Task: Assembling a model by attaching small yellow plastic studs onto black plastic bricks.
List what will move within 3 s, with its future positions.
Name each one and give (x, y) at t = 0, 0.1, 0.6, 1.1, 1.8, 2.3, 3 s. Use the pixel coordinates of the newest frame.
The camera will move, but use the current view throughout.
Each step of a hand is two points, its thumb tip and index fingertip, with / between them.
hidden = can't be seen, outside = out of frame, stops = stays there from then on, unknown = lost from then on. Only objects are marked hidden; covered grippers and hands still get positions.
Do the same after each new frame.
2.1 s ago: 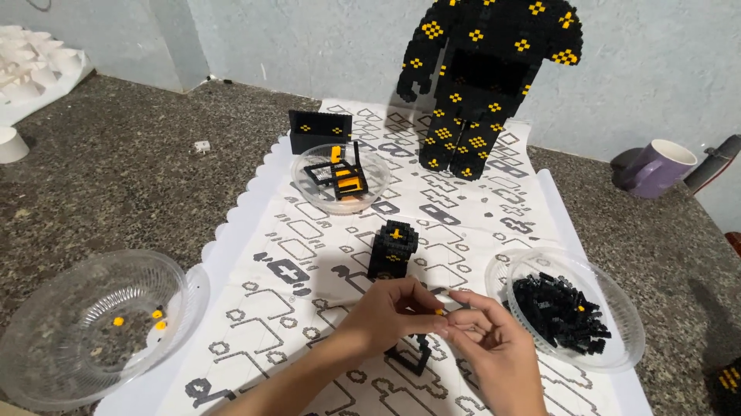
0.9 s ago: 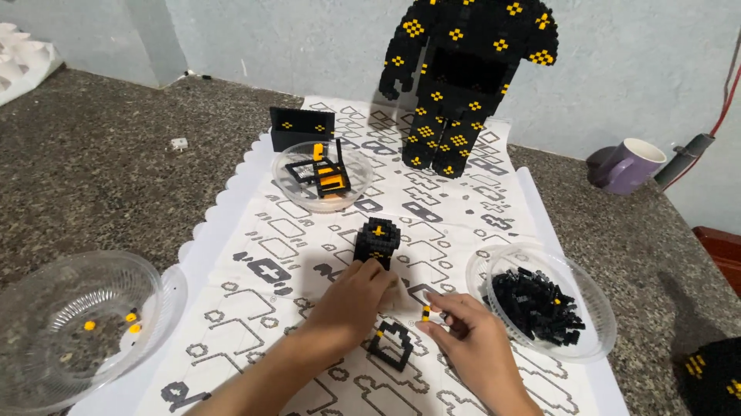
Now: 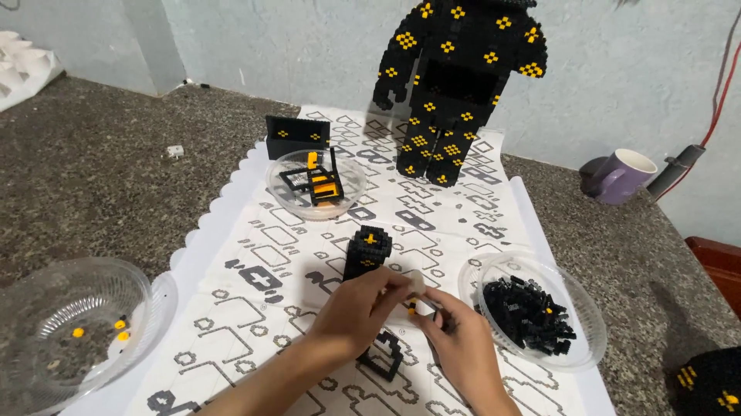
left hand: (405, 289)/(407, 288) (412, 293)/(406, 311) (415, 287)/(412, 304) (401, 300)/(389, 319) (407, 293)/(403, 307) (402, 295)/(390, 315) (402, 289)/(399, 300)

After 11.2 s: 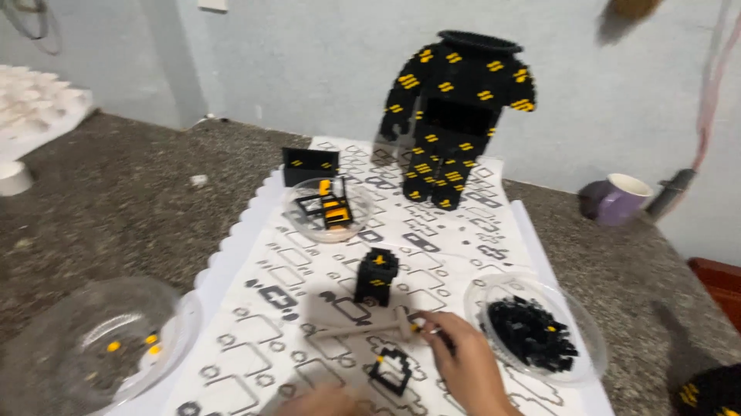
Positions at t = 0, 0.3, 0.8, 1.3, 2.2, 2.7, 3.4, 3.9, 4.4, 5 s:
small black brick piece with yellow studs: (417, 327) (420, 320) (426, 306) (430, 313) (425, 309) (422, 301) stops
handful of small black bricks: hidden hidden hidden hidden hidden hidden (526, 324) (537, 329) (541, 329) (531, 335)
right hand: (430, 336)/(419, 316) (437, 331)/(433, 299) (437, 326)/(439, 295) (443, 320)/(441, 302) (450, 319)/(452, 298) (560, 304)/(555, 292) (522, 329)/(527, 298) (541, 314)/(526, 302) (544, 308)/(524, 300) (540, 310)/(530, 291)

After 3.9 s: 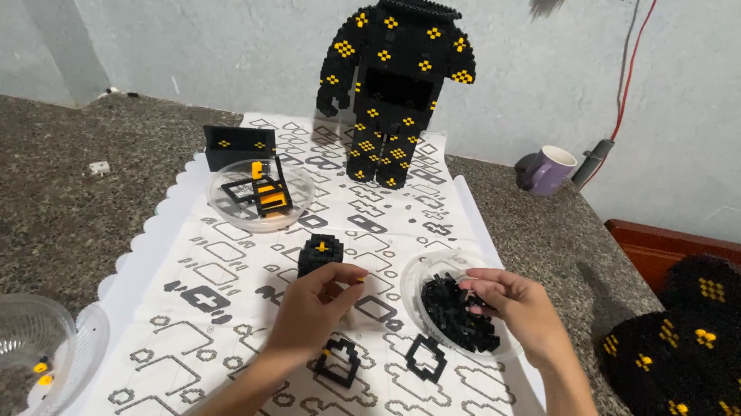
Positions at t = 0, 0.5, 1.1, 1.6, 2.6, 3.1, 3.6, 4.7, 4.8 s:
handful of small black bricks: (476, 300) (480, 301) (470, 306) (463, 311) (475, 305) (474, 305) (476, 295) (485, 320) (485, 321)
right hand: (479, 285)/(465, 275) (482, 280)/(464, 273) (478, 282)/(469, 264) (450, 324)/(443, 303) (483, 276)/(458, 281) (478, 273)/(457, 280) (484, 273)/(461, 268) (464, 334)/(450, 318) (463, 328)/(448, 318)

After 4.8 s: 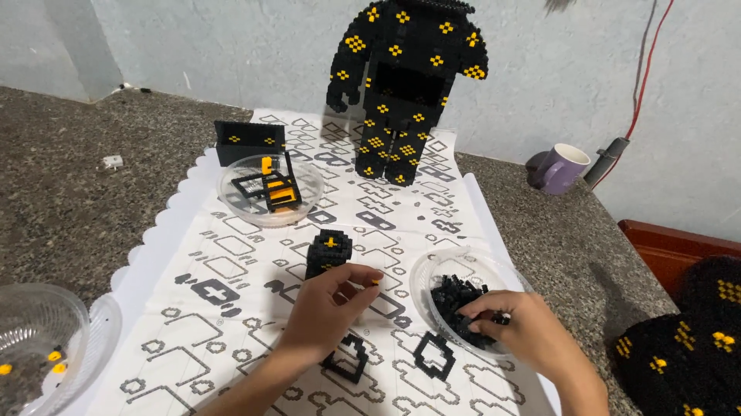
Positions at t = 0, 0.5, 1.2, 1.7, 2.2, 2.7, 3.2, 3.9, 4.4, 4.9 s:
small black brick piece with yellow studs: (376, 282) hidden hidden (378, 305) (395, 295) (387, 290) (388, 292) (395, 301) stops
small black brick: hidden (426, 297) (474, 267) (439, 280) (405, 294) (397, 298) (398, 299) stops
left hand: (376, 290)/(383, 279) (391, 301)/(397, 304) (398, 308)/(390, 311) (390, 311)/(388, 302) (387, 303)/(401, 283) (385, 297)/(392, 281) (388, 302)/(391, 291) (388, 301)/(388, 295) (388, 302)/(385, 299) (387, 301)/(383, 300)
right hand: (472, 325)/(457, 314) (429, 313)/(421, 289) (471, 280)/(465, 260) (397, 306)/(389, 293) (412, 293)/(402, 284) (402, 306)/(391, 295) stops

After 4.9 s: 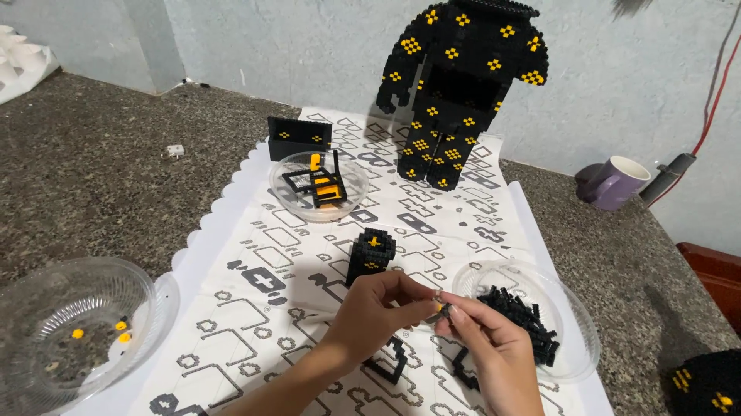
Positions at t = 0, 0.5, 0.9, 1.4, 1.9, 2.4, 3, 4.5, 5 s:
small black brick piece with yellow studs: (440, 307) (441, 309) (441, 310) (441, 310) (431, 309) (420, 308) (422, 312) (419, 311) (419, 317)
small white plastic hammer: (326, 315) (326, 315) (326, 315) (326, 315) hidden hidden (424, 296) stops
left hand: (435, 307)/(431, 305) (437, 309)/(434, 305) (437, 309)/(434, 307) (435, 309)/(433, 308) (425, 303)/(430, 301) (388, 312)/(396, 295) (418, 298)/(418, 302) (421, 299)/(419, 309) (415, 301)/(419, 311)
right hand: (453, 313)/(440, 297) (454, 312)/(439, 296) (452, 313)/(438, 297) (449, 313)/(437, 298) (434, 322)/(428, 297) (422, 322)/(424, 307) (432, 323)/(435, 290) stops

